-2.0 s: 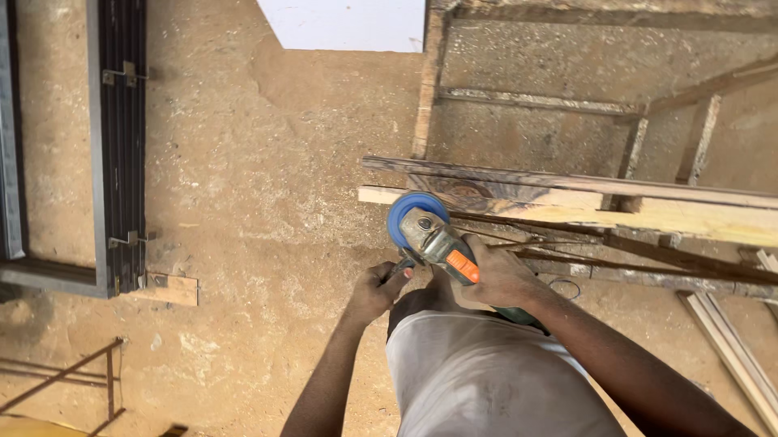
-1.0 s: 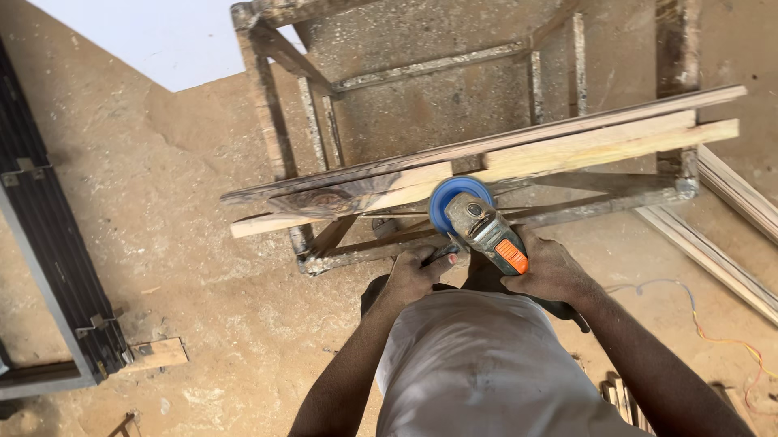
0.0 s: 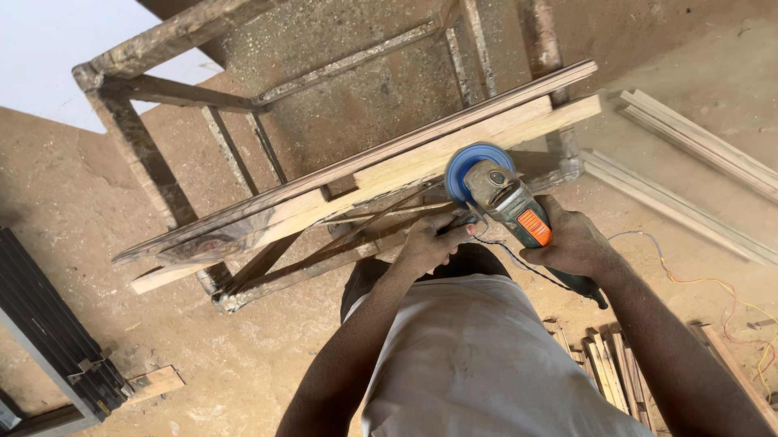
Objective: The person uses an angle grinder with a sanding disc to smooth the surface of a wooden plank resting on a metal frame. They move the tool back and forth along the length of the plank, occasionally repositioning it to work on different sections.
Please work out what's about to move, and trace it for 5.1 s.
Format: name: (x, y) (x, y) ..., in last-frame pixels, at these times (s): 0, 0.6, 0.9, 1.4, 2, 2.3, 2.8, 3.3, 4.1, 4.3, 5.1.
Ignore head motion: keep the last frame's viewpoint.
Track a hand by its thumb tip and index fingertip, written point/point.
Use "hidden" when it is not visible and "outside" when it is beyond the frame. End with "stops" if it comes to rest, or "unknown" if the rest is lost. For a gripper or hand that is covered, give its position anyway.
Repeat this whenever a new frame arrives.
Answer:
angle grinder with blue sanding disc: (511, 203) (566, 173) (595, 160) (614, 157) (413, 219) (356, 237) (258, 265) (209, 287) (305, 264) (316, 262) (372, 248)
left hand: (476, 226)/(468, 233) (526, 194)/(521, 195) (555, 183)/(549, 184) (579, 183)/(572, 182) (399, 256)/(404, 264) (343, 274)/(351, 280) (251, 303)/(265, 295) (204, 324)/(222, 316) (280, 299)/(293, 298) (288, 298)/(299, 292) (342, 281)/(349, 280)
right hand: (525, 256)/(535, 203) (577, 228)/(587, 175) (605, 215)/(621, 162) (626, 209)/(634, 158) (458, 255)/(438, 203) (395, 267)/(380, 224) (297, 286)/(281, 243) (247, 307)/(229, 264) (338, 303)/(337, 248) (351, 301)/(350, 249) (399, 292)/(405, 242)

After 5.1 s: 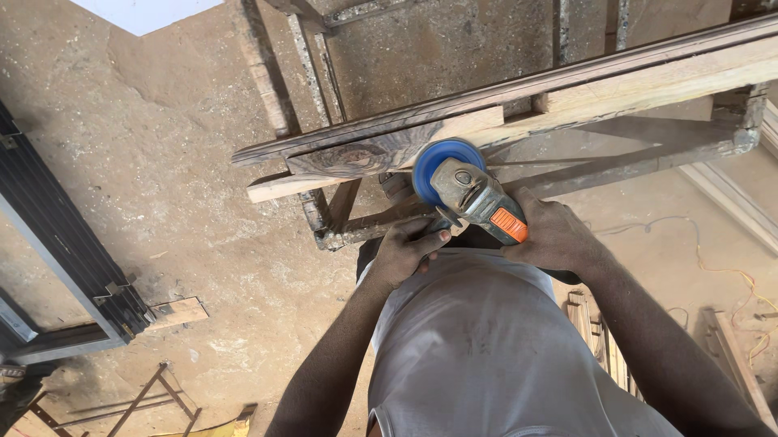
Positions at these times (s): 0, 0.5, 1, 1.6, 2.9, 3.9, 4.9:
angle grinder with blue sanding disc: (483, 203) (580, 190) (367, 207) (387, 216) (576, 171) (768, 124) (646, 92)
left hand: (449, 234)/(447, 234) (533, 215)/(523, 211) (352, 243)/(356, 234) (363, 250)/(367, 240) (541, 199)/(533, 205) (722, 141)/(706, 146) (608, 124)/(590, 127)
right hand: (508, 254)/(515, 202) (584, 249)/(605, 193) (417, 239)/(407, 191) (426, 249)/(421, 201) (604, 220)/(607, 169) (758, 186)/outside (654, 153)/(681, 87)

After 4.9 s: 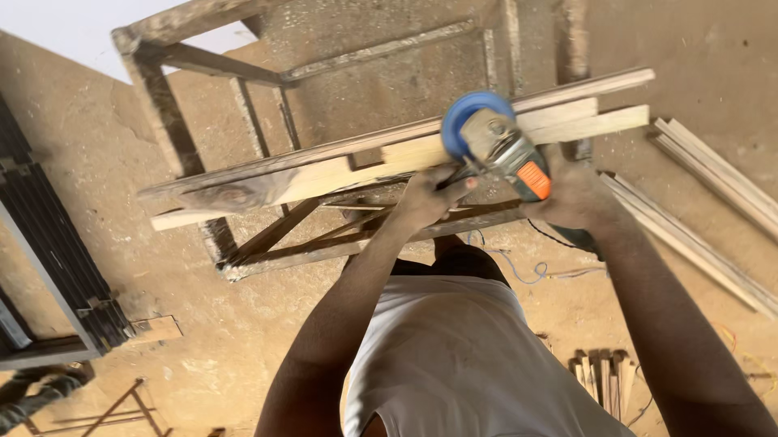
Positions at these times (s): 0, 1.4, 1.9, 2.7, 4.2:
angle grinder with blue sanding disc: (511, 154) (244, 197) (306, 192) (398, 192) (564, 172)
left hand: (473, 184)/(468, 184) (233, 237)/(251, 229) (286, 232)/(305, 229) (373, 225)/(384, 233) (528, 190)/(520, 195)
right hand: (525, 209)/(547, 149) (281, 223)/(264, 175) (345, 226)/(332, 169) (431, 234)/(426, 174) (568, 226)/(588, 173)

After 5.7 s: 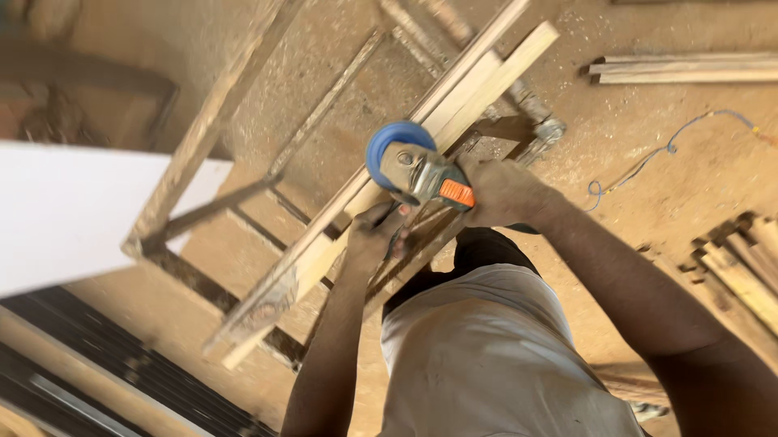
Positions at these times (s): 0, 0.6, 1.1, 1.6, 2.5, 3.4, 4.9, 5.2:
angle grinder with blue sanding disc: (429, 178) (424, 196) (478, 167) (429, 202) (474, 180) (405, 181) (326, 262) (382, 224)
left hand: (409, 206)/(410, 218) (403, 231)/(408, 226) (446, 206)/(445, 196) (405, 237)/(408, 234) (452, 207)/(455, 203) (384, 221)/(386, 213) (311, 299)/(324, 290) (360, 260)/(362, 249)
right hand: (466, 220)/(466, 170) (462, 226)/(447, 176) (506, 210)/(504, 151) (468, 229)/(457, 181) (523, 209)/(511, 162) (447, 219)/(441, 169) (364, 292)/(349, 244) (412, 262)/(406, 213)

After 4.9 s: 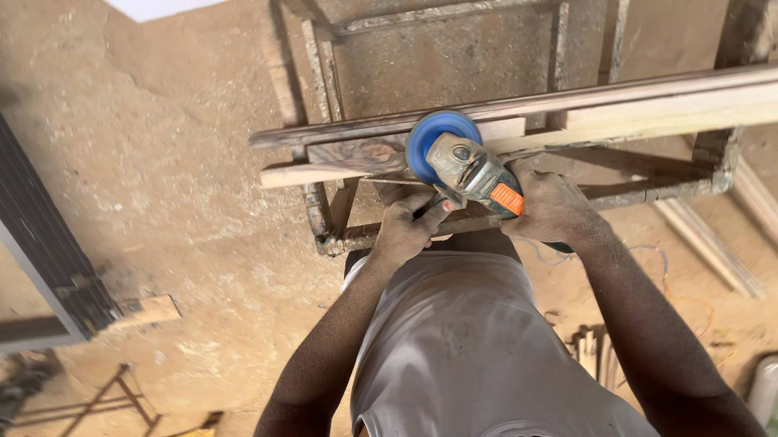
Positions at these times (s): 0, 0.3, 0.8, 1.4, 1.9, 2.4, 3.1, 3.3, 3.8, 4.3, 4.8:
angle grinder with blue sanding disc: (481, 176) (566, 172) (526, 173) (555, 173) (342, 159) (483, 175) (556, 191) (462, 191) (302, 202) (469, 183) (588, 178)
left hand: (451, 203)/(448, 203) (526, 193)/(516, 185) (496, 193)/(491, 194) (523, 189)/(520, 174) (320, 190)/(323, 188) (452, 198)/(448, 192) (521, 203)/(512, 188) (426, 214)/(422, 212) (284, 232)/(293, 230) (437, 204)/(436, 201) (555, 193)/(545, 189)
right hand: (506, 226)/(513, 173) (571, 223)/(589, 176) (552, 223)/(563, 166) (558, 224)/(578, 181) (392, 200)/(391, 154) (508, 221)/(516, 177) (552, 240)/(575, 192) (482, 236)/(494, 185) (345, 235)/(334, 184) (493, 232)/(501, 187) (599, 230)/(613, 188)

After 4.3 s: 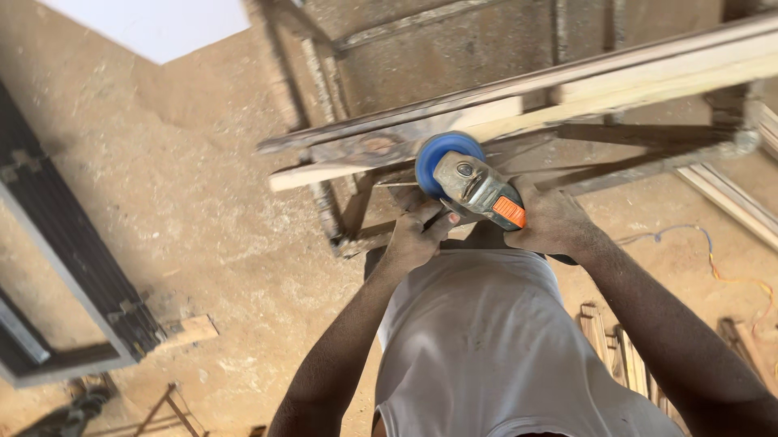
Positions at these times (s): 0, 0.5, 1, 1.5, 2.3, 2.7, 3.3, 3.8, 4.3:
angle grinder with blue sanding disc: (484, 193) (607, 175) (728, 153) outside (715, 129) (608, 141) (498, 183) (257, 268) (355, 255)
left hand: (454, 217)/(453, 214) (573, 193)/(563, 190) (693, 167)/(674, 166) outside (622, 199)/(659, 118) (549, 206)/(570, 129) (438, 255)/(451, 181) (197, 339)/(204, 271) (334, 331)/(305, 270)
right hand: (513, 239)/(517, 194) (625, 226)/(636, 182) (731, 209)/(747, 161) outside (661, 166)/(649, 132) (566, 184)/(549, 146) (460, 224)/(449, 196) (229, 319)/(213, 293) (332, 300)/(330, 272)

